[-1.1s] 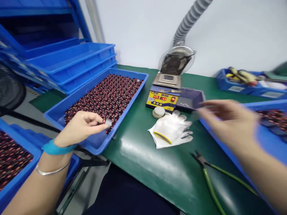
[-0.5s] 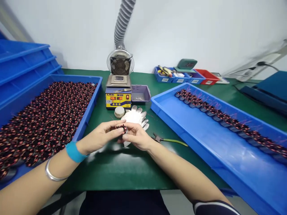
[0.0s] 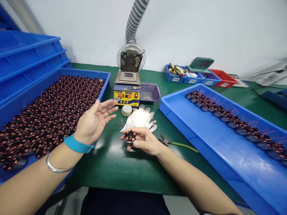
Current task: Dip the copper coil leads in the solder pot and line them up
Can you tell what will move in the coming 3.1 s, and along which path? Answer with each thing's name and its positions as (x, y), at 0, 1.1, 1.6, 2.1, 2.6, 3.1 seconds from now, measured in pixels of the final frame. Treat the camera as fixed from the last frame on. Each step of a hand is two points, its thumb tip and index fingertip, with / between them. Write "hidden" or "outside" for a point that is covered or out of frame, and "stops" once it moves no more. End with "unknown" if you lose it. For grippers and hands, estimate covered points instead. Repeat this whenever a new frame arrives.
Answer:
copper wire coil: (130, 137) hidden hidden (134, 59) (158, 67) (179, 84)
left hand: (100, 98)/(115, 101) (130, 141)/(131, 126) (131, 142)/(132, 127) (131, 143)/(131, 126) stops

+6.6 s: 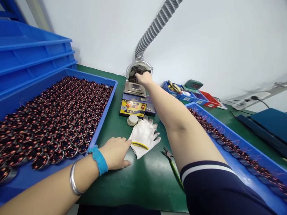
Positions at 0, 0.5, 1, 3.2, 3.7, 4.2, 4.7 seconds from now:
copper wire coil: hidden hidden hidden (57, 164) (51, 165) (78, 151) (143, 135)
left hand: (128, 161)/(129, 146) (128, 162)/(129, 146) (128, 160)/(129, 143) (60, 163)/(56, 166) (57, 166)/(53, 164) (83, 155)/(74, 158) (145, 130)/(136, 126)
right hand: (136, 72)/(138, 75) (137, 75)/(139, 77) (143, 65)/(143, 70) unknown

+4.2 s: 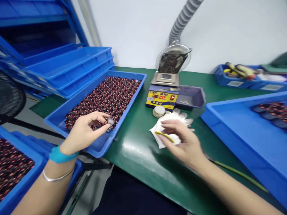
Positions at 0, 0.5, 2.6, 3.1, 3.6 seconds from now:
copper wire coil: (109, 122) (162, 120) hidden (168, 64) hidden
left hand: (111, 125)/(106, 125) (164, 114)/(157, 112) (158, 139)/(158, 133) stops
right hand: (159, 134)/(161, 126) (156, 126)/(156, 115) (168, 59)/(168, 61) (169, 56)/(170, 59) unknown

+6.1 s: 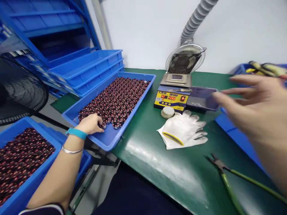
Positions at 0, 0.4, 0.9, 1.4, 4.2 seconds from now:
copper wire coil: (103, 125) (109, 120) (169, 121) (162, 122) hidden
left hand: (104, 127)/(102, 126) (115, 123)/(110, 123) (173, 119)/(168, 113) (160, 103)/(155, 107) (163, 137)/(161, 130)
right hand: (201, 97)/(214, 80) (154, 135)/(156, 124) (166, 128)/(166, 116) (161, 132)/(159, 118) (181, 60)/(184, 63)

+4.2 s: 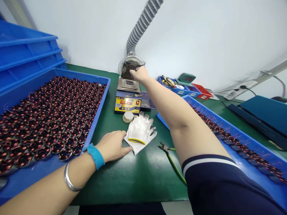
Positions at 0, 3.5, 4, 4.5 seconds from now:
right hand: (131, 69)/(133, 72) (231, 130)/(239, 127) (162, 144)/(160, 132) (118, 185)/(111, 180)

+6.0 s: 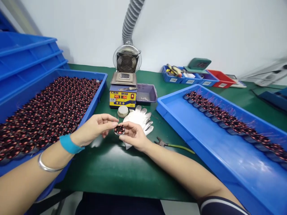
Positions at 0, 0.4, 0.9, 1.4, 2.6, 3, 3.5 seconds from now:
copper wire coil: (119, 130) (117, 140) (116, 140) (118, 136) hidden hidden hidden
left hand: (119, 124)/(118, 122) (112, 110)/(108, 115) (121, 125)/(113, 130) (117, 123)/(110, 127) (122, 137)/(120, 133) stops
right hand: (119, 139)/(119, 126) (114, 151)/(114, 135) (114, 152)/(114, 136) (116, 147)/(116, 132) (123, 61)/(127, 65) (122, 62)/(126, 65) (121, 59)/(127, 62)

